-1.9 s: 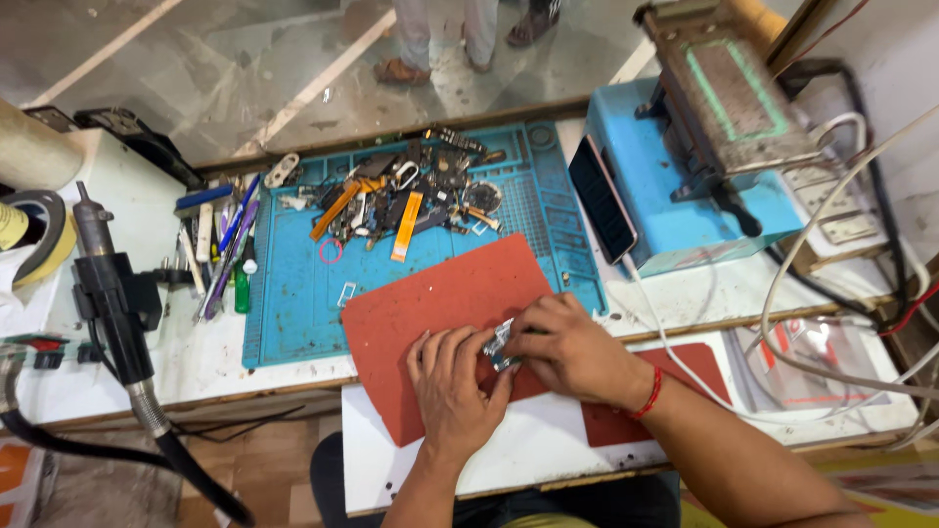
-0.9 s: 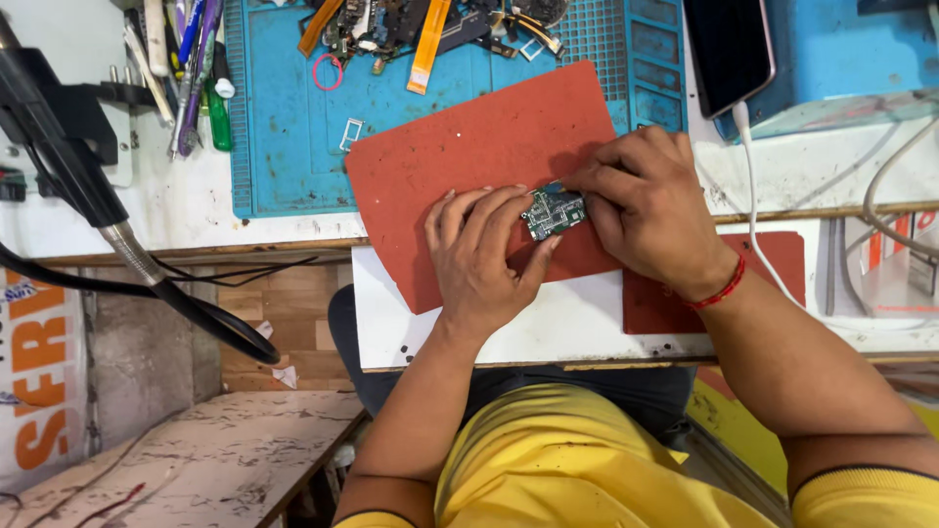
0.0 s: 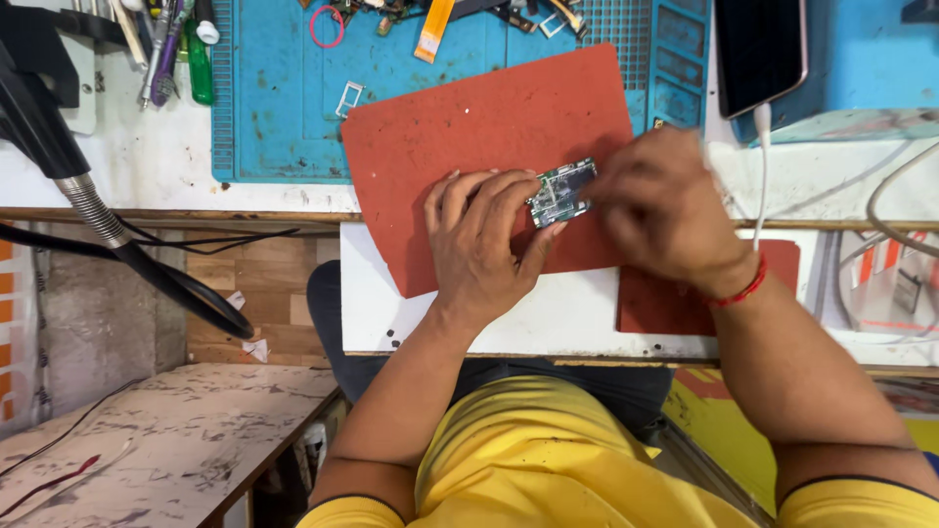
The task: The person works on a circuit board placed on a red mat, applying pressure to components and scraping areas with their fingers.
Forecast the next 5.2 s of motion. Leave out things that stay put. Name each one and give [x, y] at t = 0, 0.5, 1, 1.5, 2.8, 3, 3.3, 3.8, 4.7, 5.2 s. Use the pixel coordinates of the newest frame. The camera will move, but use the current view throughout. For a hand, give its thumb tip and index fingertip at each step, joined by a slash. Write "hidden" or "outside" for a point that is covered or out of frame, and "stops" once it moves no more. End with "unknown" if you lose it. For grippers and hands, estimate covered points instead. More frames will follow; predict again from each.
small brush with blue bristles: [587, 195] [586, 214] [586, 155] [571, 171] [581, 190] [568, 203] [560, 198] [550, 188] [553, 207] [574, 187]
right hand: [615, 182]/[600, 172] [628, 206]/[608, 199] [623, 164]/[606, 156] [597, 205]/[560, 193] [606, 207]/[584, 203] [617, 199]/[596, 195] [606, 199]/[579, 192] [584, 192]/[556, 181] [584, 216]/[555, 207] [606, 185]/[585, 182]

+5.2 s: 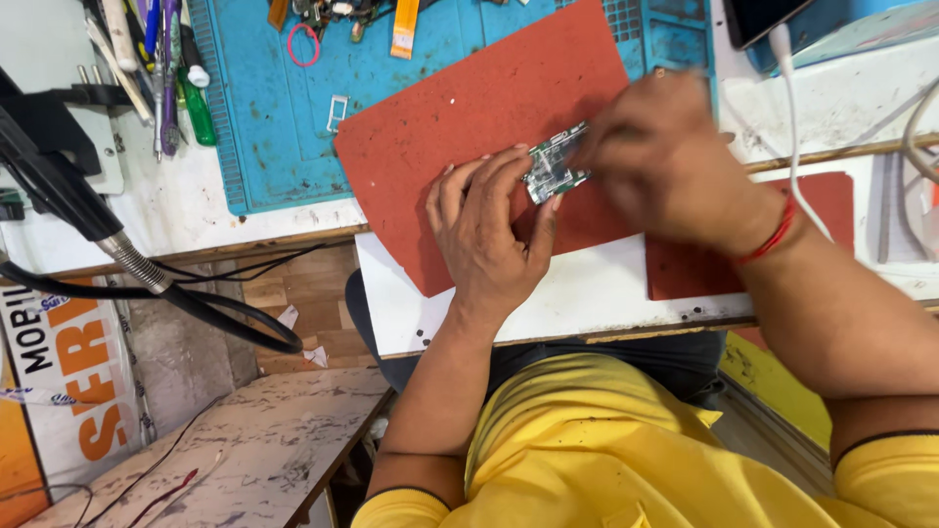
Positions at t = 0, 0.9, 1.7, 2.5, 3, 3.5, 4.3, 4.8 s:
small brush with blue bristles: [578, 158] [563, 150] [589, 114] [587, 172] [582, 156] [591, 180] [602, 131] [591, 145]
left hand: [555, 197]/[524, 158] [551, 194]/[522, 152] [561, 192]/[530, 148] [565, 204]/[541, 173] [561, 205]/[537, 179] [559, 205]/[537, 176] [556, 205]/[534, 180] [548, 204]/[536, 184]
right hand: [613, 150]/[587, 153] [592, 186]/[565, 176] [626, 135]/[589, 115] [603, 207]/[589, 172] [602, 196]/[587, 166] [599, 202]/[588, 172] [643, 149]/[618, 127] [609, 151]/[584, 133]

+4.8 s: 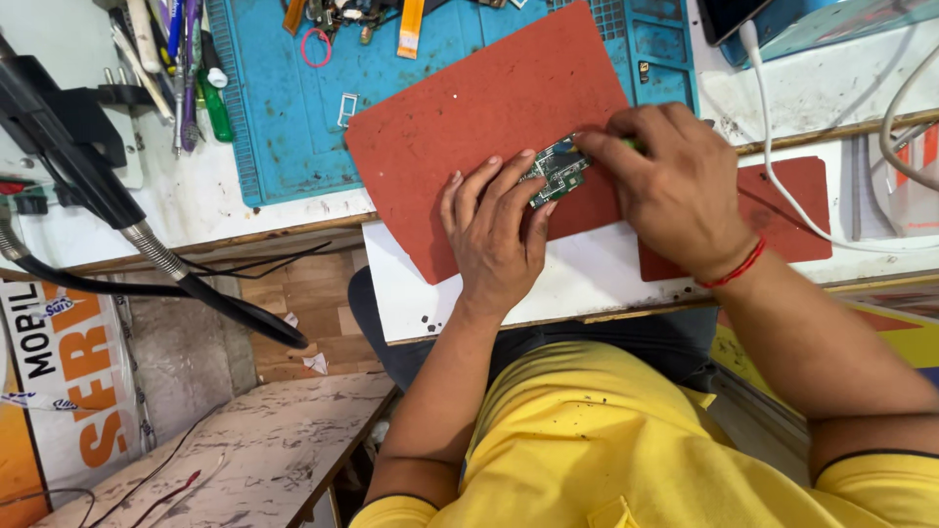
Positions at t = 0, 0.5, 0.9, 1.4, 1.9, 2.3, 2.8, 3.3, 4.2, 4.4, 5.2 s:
small brush with blue bristles: [590, 147] [561, 171] [569, 153] [550, 151] [560, 156] [560, 173] [544, 186] [581, 159] [548, 176] [546, 191] [576, 169]
left hand: [550, 204]/[538, 184] [547, 206]/[528, 179] [548, 205]/[522, 177] stops
right hand: [607, 153]/[583, 135] [596, 168]/[569, 164] [595, 178]/[556, 171] [575, 178]/[548, 168] [584, 184]/[555, 174] [596, 170]/[562, 165] [580, 175]/[543, 171] [615, 150]/[592, 149] [568, 208]/[538, 196] [583, 189]/[545, 177] [607, 185]/[580, 189]

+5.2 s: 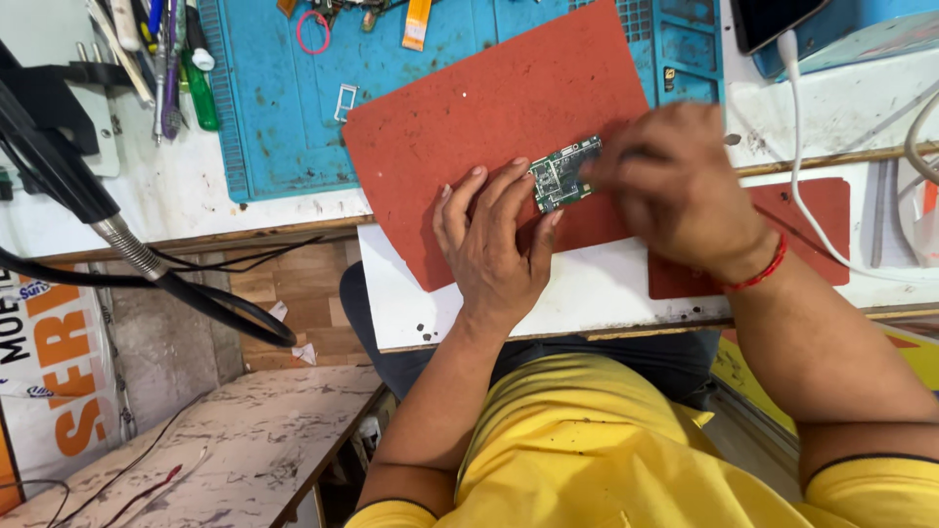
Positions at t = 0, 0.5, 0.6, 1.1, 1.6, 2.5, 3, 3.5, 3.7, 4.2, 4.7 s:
small brush with blue bristles: [587, 172] [577, 170] [579, 144] [582, 156] [582, 166] [587, 140] [558, 149] [589, 154] [595, 167] [559, 169] [552, 177]
right hand: [619, 190]/[591, 193] [598, 188]/[575, 186] [609, 150]/[583, 145] [605, 190]/[570, 181] [613, 193]/[581, 191] [613, 153]/[583, 145] [592, 160]/[553, 147] [616, 174]/[586, 171] [621, 184]/[601, 183] [598, 191]/[567, 190] [581, 188]/[553, 188]

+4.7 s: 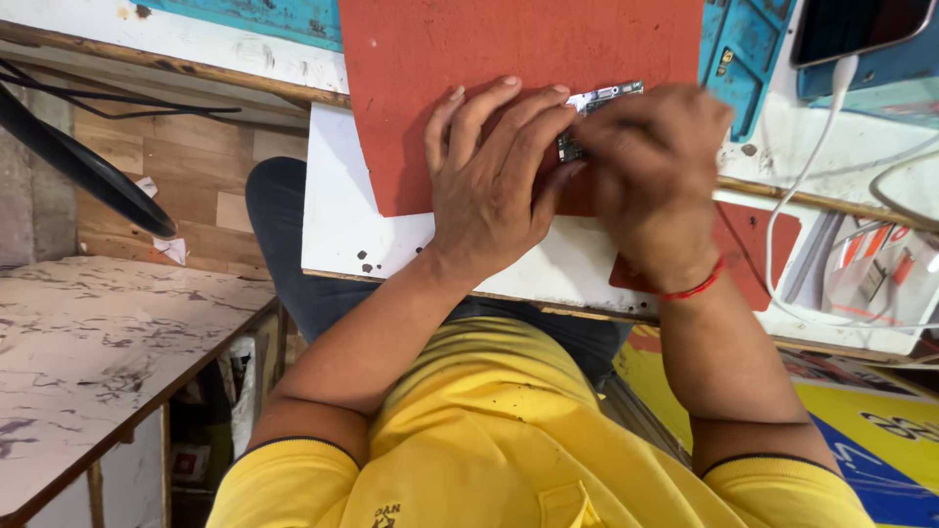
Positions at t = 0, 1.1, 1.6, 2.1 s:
right hand: [600, 154]/[579, 142] [600, 154]/[581, 144] [626, 145]/[602, 140] [622, 138]/[593, 115]

